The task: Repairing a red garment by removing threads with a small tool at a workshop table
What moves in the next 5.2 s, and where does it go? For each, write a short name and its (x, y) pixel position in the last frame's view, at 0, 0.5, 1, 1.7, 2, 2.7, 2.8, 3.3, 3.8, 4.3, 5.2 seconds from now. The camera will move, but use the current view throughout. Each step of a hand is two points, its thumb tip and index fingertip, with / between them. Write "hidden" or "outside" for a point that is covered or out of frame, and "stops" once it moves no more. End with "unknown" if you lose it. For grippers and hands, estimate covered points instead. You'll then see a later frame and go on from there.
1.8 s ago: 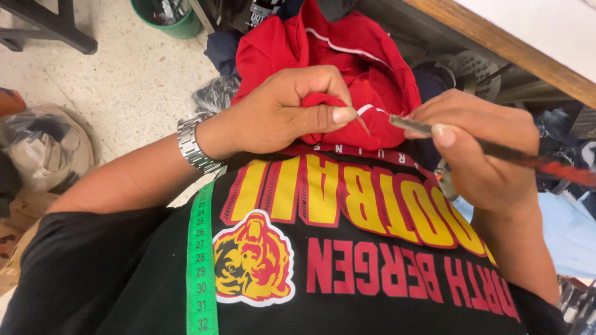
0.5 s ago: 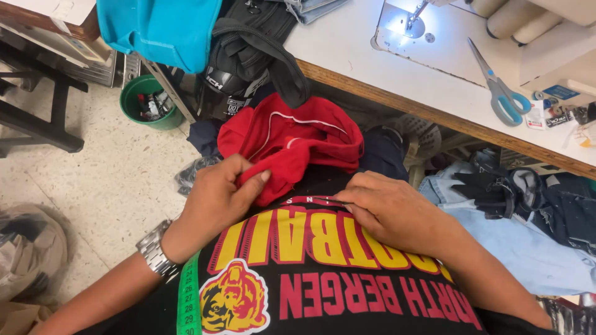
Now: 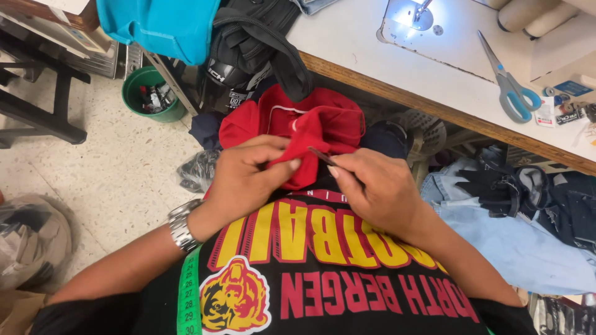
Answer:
red polo shirt with white piping: (293, 128) (290, 127) (288, 125) (282, 131) (282, 131) (286, 135) (283, 133) (285, 136) (290, 136) (292, 133) (278, 135)
thin metal blade with red end: (324, 157) (332, 128) (331, 130) (337, 127) (340, 125) (335, 150) (334, 154) (331, 172) (367, 141) hidden hidden
left hand: (298, 165)/(297, 163) (314, 162)/(314, 160) (315, 167)/(315, 163) (314, 173)/(315, 168) (314, 174)/(315, 169) (309, 192)/(295, 195) (308, 193)/(293, 196) (313, 196)/(289, 196) (308, 196)/(286, 193) (307, 199)/(285, 195) (305, 193)/(301, 192)
right hand: (334, 169)/(328, 164) (338, 140)/(336, 139) (339, 140)/(338, 141) (331, 158)/(332, 158) (346, 142)/(348, 137) (365, 138)/(361, 144) (353, 160)/(358, 169) (343, 183)/(345, 185) (369, 148)/(372, 152) (359, 147)/(358, 158) (335, 160)/(335, 160)

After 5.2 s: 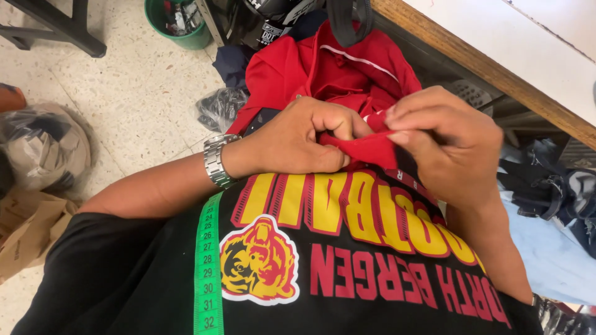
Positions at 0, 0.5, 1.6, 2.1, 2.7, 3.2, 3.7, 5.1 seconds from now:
red polo shirt with white piping: (328, 84) (328, 82) (367, 85) (340, 81) (355, 78) (339, 82) (338, 80) (334, 84)
thin metal blade with red end: hidden hidden (440, 154) (396, 174) (387, 157) (467, 160) (436, 103) (437, 127)
left hand: (344, 159)/(340, 158) (357, 156)/(354, 157) (337, 118)/(368, 123) (326, 136)/(338, 133) (349, 74)/(343, 68) (365, 149)/(383, 136) (366, 168)/(388, 139) (370, 177)/(394, 139)
right hand: (390, 127)/(390, 127) (391, 125)/(394, 113) (404, 134)/(417, 123) (382, 150)/(391, 155) (360, 126)/(379, 131) (452, 161)/(451, 133) (454, 113)/(449, 109) (432, 125)/(440, 118)

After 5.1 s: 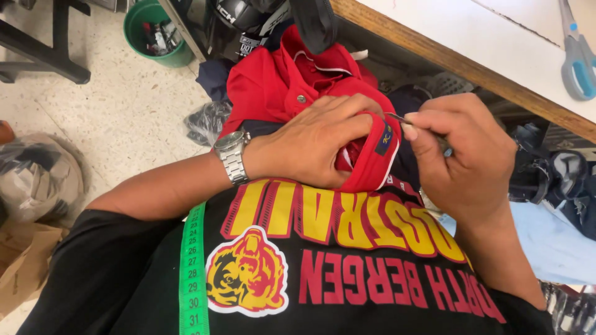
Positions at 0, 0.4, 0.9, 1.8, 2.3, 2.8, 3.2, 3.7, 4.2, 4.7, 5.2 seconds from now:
red polo shirt with white piping: (309, 88) (322, 83) (304, 85) (305, 84) (305, 81) (296, 83) (282, 69) (301, 67) (300, 74) stops
thin metal blade with red end: (408, 123) (463, 95) (508, 22) stops
scissors with blue and gray handles: (577, 51) (577, 51) (505, 92) (396, 152) (476, 69) (518, 59) (556, 51) stops
left hand: (354, 176)/(373, 137) (352, 173)/(373, 140) (347, 173)/(362, 142) (352, 174)/(372, 136) (351, 171)/(362, 137) (347, 147)/(344, 133) (342, 94)/(334, 98) (346, 117)/(337, 112) (358, 138)/(353, 135) stops
right hand: (406, 120)/(413, 113) (467, 79)/(434, 98) unknown

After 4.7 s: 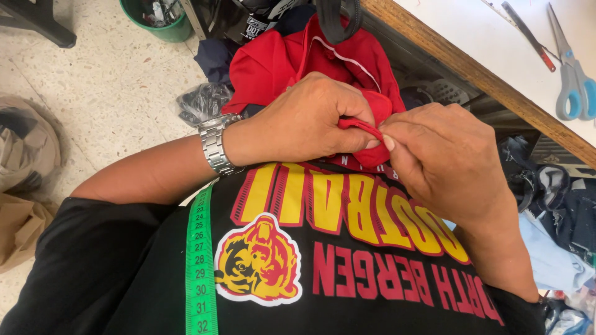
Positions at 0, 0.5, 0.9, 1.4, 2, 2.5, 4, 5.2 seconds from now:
red polo shirt with white piping: (319, 65) (320, 65) (318, 66) (315, 65) (305, 68) (310, 69) (311, 72) (314, 75)
left hand: (376, 142)/(368, 139) (377, 138)/(368, 136) (378, 140)/(367, 140) (369, 136)/(355, 139) (366, 137)/(342, 132) (373, 143)/(349, 138) (367, 136)/(355, 138) (377, 138)/(361, 142)
right hand: (388, 133)/(384, 134) (452, 172)/(442, 163) (386, 133)/(389, 132) (399, 133)/(399, 137) (381, 125)/(378, 123) (381, 130)/(383, 131) (394, 128)/(389, 129) (381, 134)/(381, 134)

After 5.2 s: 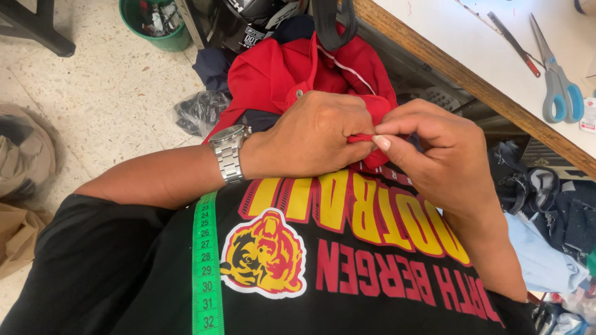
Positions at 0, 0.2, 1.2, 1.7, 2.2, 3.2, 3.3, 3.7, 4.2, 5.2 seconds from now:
red polo shirt with white piping: (312, 79) (312, 79) (316, 81) (323, 69) (359, 95) (336, 82) (333, 80) (335, 76) (344, 84) (319, 82)
thin metal blade with red end: (514, 44) (514, 44) (514, 44) (514, 44) (514, 44) (514, 44) (514, 44) (514, 44) (514, 44) (469, 66)
left hand: (373, 139)/(358, 142) (374, 141)/(360, 143) (376, 144)/(361, 147) (385, 127)/(372, 133) (356, 96)/(349, 94) (350, 139)/(364, 137) (343, 138)/(362, 137) (337, 145)/(350, 145) (345, 158)/(336, 155) (340, 149)/(329, 149)
right hand: (377, 135)/(376, 134) (379, 136)/(378, 136) (388, 134)/(382, 132) (410, 126)/(395, 112) (401, 130)/(399, 124) (367, 147)/(373, 129) (368, 143)/(377, 134) (383, 128)/(385, 142) (379, 148)/(384, 153) (489, 75)/(478, 72)

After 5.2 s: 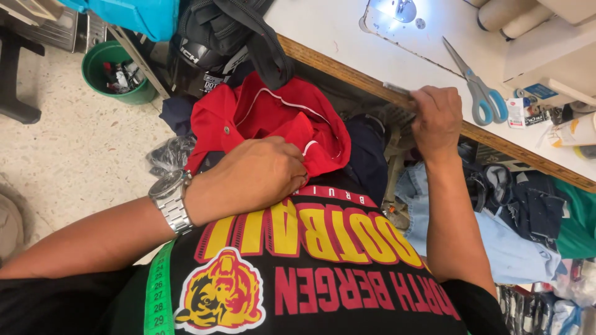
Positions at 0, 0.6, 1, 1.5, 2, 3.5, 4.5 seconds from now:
thin metal blade with red end: (402, 91) (412, 146) (388, 184) (343, 190) (342, 193) (367, 180) (366, 187)
left hand: (301, 180)/(292, 181) (309, 175)/(297, 177) (311, 176)/(300, 177) (310, 175)/(297, 176) (307, 179)/(299, 175) (305, 173)/(304, 176) (310, 161)/(296, 159)
right hand: (422, 96)/(412, 94) (410, 149)/(415, 135) (385, 185)/(388, 180) (353, 194)/(355, 193) (341, 192)/(340, 194) (382, 189)/(384, 183) (371, 189)/(370, 193)

